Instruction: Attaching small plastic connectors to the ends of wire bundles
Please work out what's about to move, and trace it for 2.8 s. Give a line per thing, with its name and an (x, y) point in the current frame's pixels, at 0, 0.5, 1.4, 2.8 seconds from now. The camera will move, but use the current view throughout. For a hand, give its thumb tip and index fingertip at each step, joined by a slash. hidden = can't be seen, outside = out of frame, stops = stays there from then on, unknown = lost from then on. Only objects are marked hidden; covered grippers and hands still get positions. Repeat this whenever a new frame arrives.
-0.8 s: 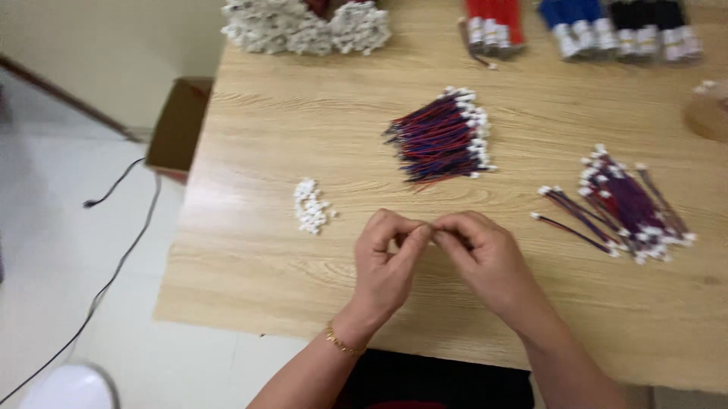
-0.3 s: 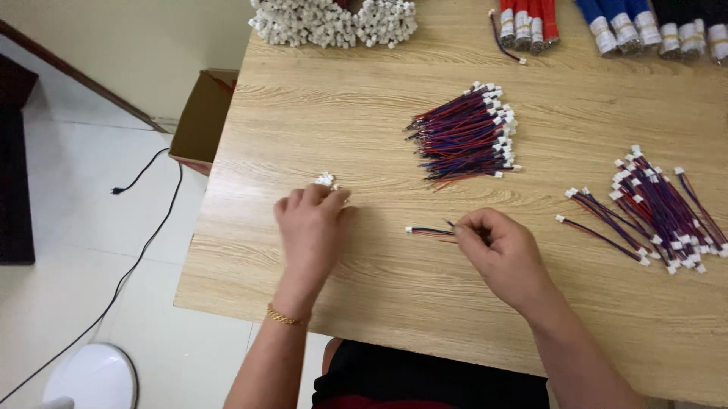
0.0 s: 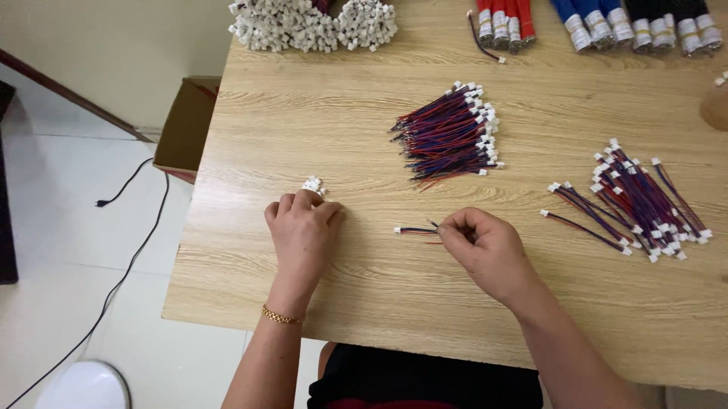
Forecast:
small white plastic connector: hidden (412, 226) (427, 235) (425, 227)
left hand: (340, 214)/(336, 211) (413, 231)/(410, 218) (422, 238)/(423, 226) (421, 232)/(422, 222)
right hand: (443, 233)/(444, 233) (442, 247)/(444, 248) (445, 244)/(450, 245) (450, 234)/(450, 240)

